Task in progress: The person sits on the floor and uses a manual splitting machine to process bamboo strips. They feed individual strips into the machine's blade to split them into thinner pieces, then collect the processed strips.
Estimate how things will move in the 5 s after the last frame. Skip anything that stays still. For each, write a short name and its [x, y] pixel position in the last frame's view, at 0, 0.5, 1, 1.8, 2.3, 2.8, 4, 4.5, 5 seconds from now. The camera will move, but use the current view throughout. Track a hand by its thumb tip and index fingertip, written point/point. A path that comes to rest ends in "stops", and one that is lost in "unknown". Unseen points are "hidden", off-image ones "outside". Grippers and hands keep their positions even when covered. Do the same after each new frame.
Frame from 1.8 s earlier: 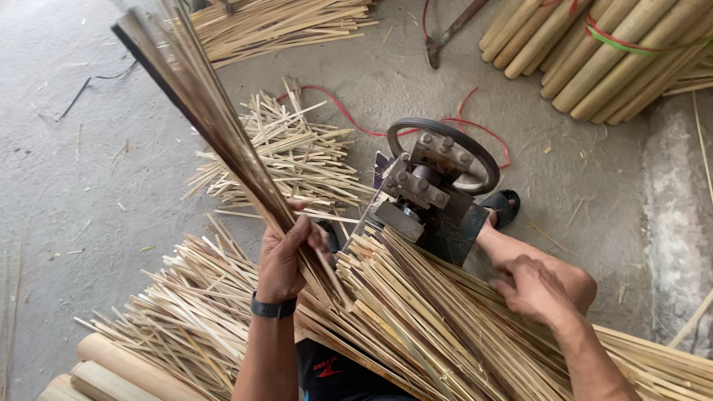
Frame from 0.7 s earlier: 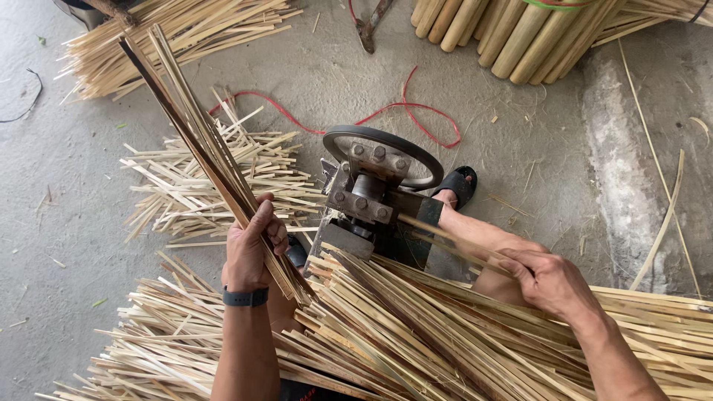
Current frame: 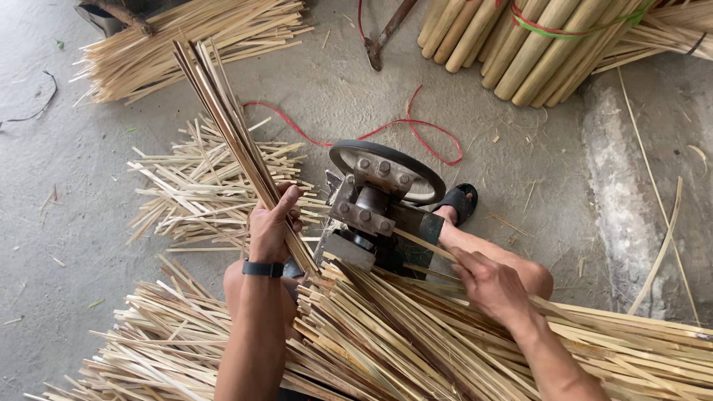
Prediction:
thick bunch of split bamboo strips: [245, 158] [237, 147] [205, 139] [235, 136] [237, 139] [250, 152] [220, 145] [240, 152] [264, 146]
bamboo strip: [429, 247] [201, 139] hidden hidden hidden hidden hidden hidden hidden
bamboo strip: hidden [474, 289] [459, 260] [204, 132] hidden hidden hidden hidden hidden
bamboo strip: hidden hidden hidden [485, 295] [495, 300] [489, 274] hidden hidden hidden
bamboo strip: hidden hidden hidden hidden hidden hidden hidden [486, 290] [427, 244]
left hand: [294, 191]/[293, 185] [278, 167]/[286, 170] [256, 170]/[261, 177] [275, 164]/[282, 170] [279, 174]/[282, 167] [293, 192]/[297, 184] [268, 179]/[277, 172] [276, 180]/[281, 173] [308, 193]/[306, 180]
right hand: [455, 271]/[450, 254] [479, 304]/[484, 295] [463, 265]/[460, 261] [495, 302]/[499, 296] [491, 304]/[486, 291] [527, 292]/[525, 288] [477, 320]/[476, 312] [510, 305]/[504, 296] [454, 260]/[451, 250]

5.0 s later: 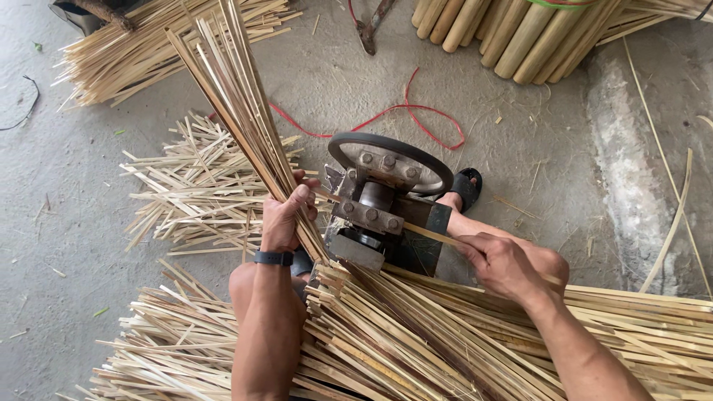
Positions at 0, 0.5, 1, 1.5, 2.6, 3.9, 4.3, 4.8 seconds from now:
thick bunch of split bamboo strips: [254, 139] [230, 138] [246, 140] [232, 137] [249, 143] [230, 146] [235, 142] [193, 161]
bamboo strip: [429, 234] [194, 153] hidden hidden hidden hidden hidden hidden
dark brown bamboo strip: hidden [488, 268] [427, 231] [190, 139] hidden hidden hidden hidden
bamboo strip: hidden hidden hidden hidden hidden [495, 258] [294, 176] hidden
left hand: [304, 187]/[301, 173] [276, 177]/[281, 166] [296, 185]/[294, 172] [282, 174]/[285, 164] [299, 183]/[297, 170] [283, 178]/[281, 164] [291, 175]/[290, 163] [245, 176]/[246, 167]
right hand: [458, 248]/[454, 238] [515, 278]/[510, 276] [468, 257]/[474, 243] [477, 295]/[475, 289] [503, 275]/[505, 264] [532, 275]/[531, 262] [475, 304]/[482, 293] [545, 289]/[549, 276]

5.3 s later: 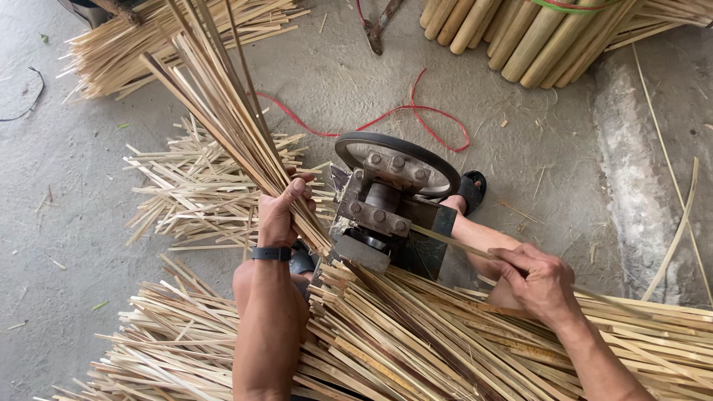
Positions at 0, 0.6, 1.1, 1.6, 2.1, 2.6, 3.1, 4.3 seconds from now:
thick bunch of split bamboo strips: [245, 143] [247, 139] [249, 144] [239, 139] [195, 157] [227, 140] stops
bamboo strip: [513, 265] [491, 260] [469, 253] [196, 135] hidden hidden hidden hidden
bamboo strip: hidden hidden hidden hidden [516, 294] [512, 273] [228, 148] hidden
left hand: [298, 182]/[293, 171] [301, 181]/[295, 167] [303, 185]/[297, 170] [295, 177]/[291, 165] [264, 176]/[259, 166] [287, 181]/[280, 163] [296, 180]/[291, 166] [288, 178]/[278, 159]
right hand: [495, 266]/[493, 255] [484, 265]/[487, 258] [450, 261]/[449, 243] [476, 315]/[473, 303] [540, 304]/[546, 297] [529, 285]/[528, 283] [476, 316]/[479, 309] [547, 282]/[546, 276]

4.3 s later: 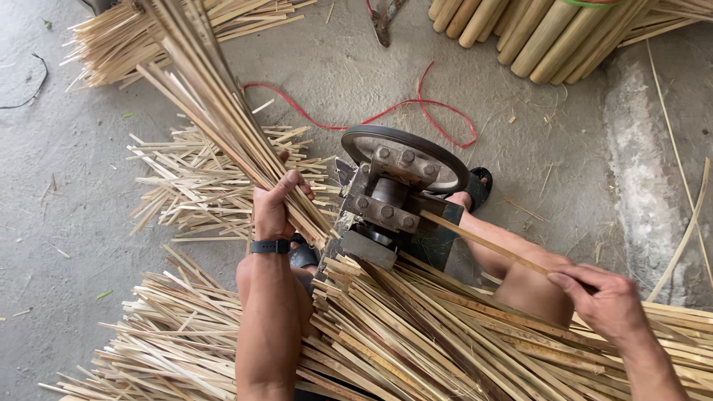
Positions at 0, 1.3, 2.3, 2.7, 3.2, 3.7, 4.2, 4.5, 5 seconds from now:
thick bunch of split bamboo strips: [239, 134] [252, 137] [243, 134] [215, 136] [242, 132] [132, 185] [110, 350] [181, 329] hidden
bamboo strip: hidden [503, 257] [221, 136] hidden hidden hidden hidden hidden hidden
bamboo strip: hidden hidden [523, 261] [510, 256] [331, 190] hidden hidden hidden hidden
left hand: [295, 172]/[285, 152] [304, 178]/[309, 173] [300, 170]/[304, 171] [275, 172]/[279, 174] [308, 179]/[311, 171] [201, 185]/[208, 182] [177, 336]/[167, 347] [190, 303]/[133, 338] [315, 191]/[306, 175]
right hand: [556, 281]/[556, 275] [536, 272]/[534, 272] [557, 283]/[559, 268] [546, 279]/[546, 266] [481, 287]/[489, 265] [486, 308]/[486, 293] [486, 306]/[486, 291] [487, 304]/[484, 294] [547, 274]/[547, 264]

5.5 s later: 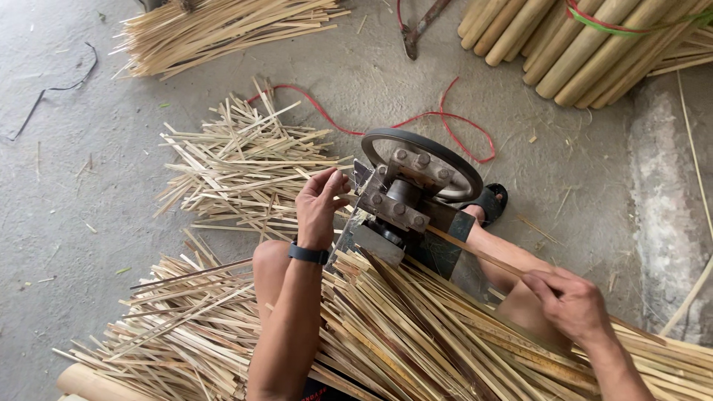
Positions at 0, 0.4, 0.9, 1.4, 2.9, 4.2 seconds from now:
thin bunch of split bamboo strips: [501, 265] [348, 183] [241, 139] [249, 133] [268, 119] [240, 112]
bamboo strip: hidden hidden hidden [521, 300] [236, 139] hidden
left hand: [335, 175]/[338, 170] [328, 167]/[336, 161] [299, 165]/[307, 155] [299, 169]/[308, 159] [310, 166]/[325, 164] [291, 167]/[305, 161]
right hand: [527, 280]/[526, 273] [499, 308]/[500, 297] [517, 311]/[512, 301] [541, 312]/[541, 302] [495, 327]/[502, 312] [515, 330]/[513, 305]

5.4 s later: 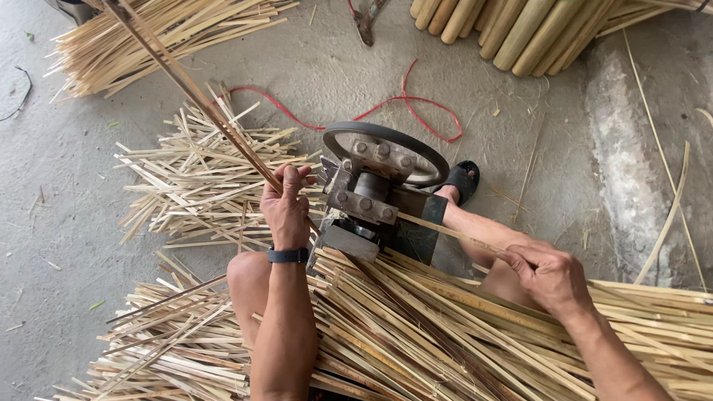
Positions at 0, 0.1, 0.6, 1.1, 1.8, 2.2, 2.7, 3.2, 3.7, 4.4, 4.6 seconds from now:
thin bunch of split bamboo strips: [212, 115] [209, 113] [207, 112] [203, 130] [203, 114] [205, 118] [202, 112] [201, 124] [180, 137] [205, 117] [205, 119]
bamboo strip: [485, 246] [488, 249] [428, 223] [180, 141] hidden hidden hidden hidden hidden hidden hidden
bamboo strip: hidden hidden hidden hidden [485, 246] [490, 247] [488, 240] [179, 121] hidden hidden hidden
bamboo strip: hidden hidden hidden hidden hidden hidden hidden hidden [506, 256] [495, 253] [468, 244]
left hand: [289, 170]/[293, 166] [286, 168]/[291, 164] [281, 165]/[289, 165] [259, 167]/[274, 159] [283, 168]/[292, 171] [287, 170]/[293, 166] [286, 167]/[291, 165] [271, 166]/[286, 163] [249, 172]/[261, 162] [286, 167]/[289, 162] [285, 168]/[290, 163]
right hand: [505, 258]/[504, 256] [510, 256]/[511, 256] [472, 262]/[482, 241] [458, 308]/[463, 298] [499, 254]/[497, 250] [494, 251]/[494, 244] [448, 239]/[443, 223] [480, 279]/[476, 274] [560, 279]/[556, 277] [550, 276]/[545, 275] [500, 271]/[498, 259]

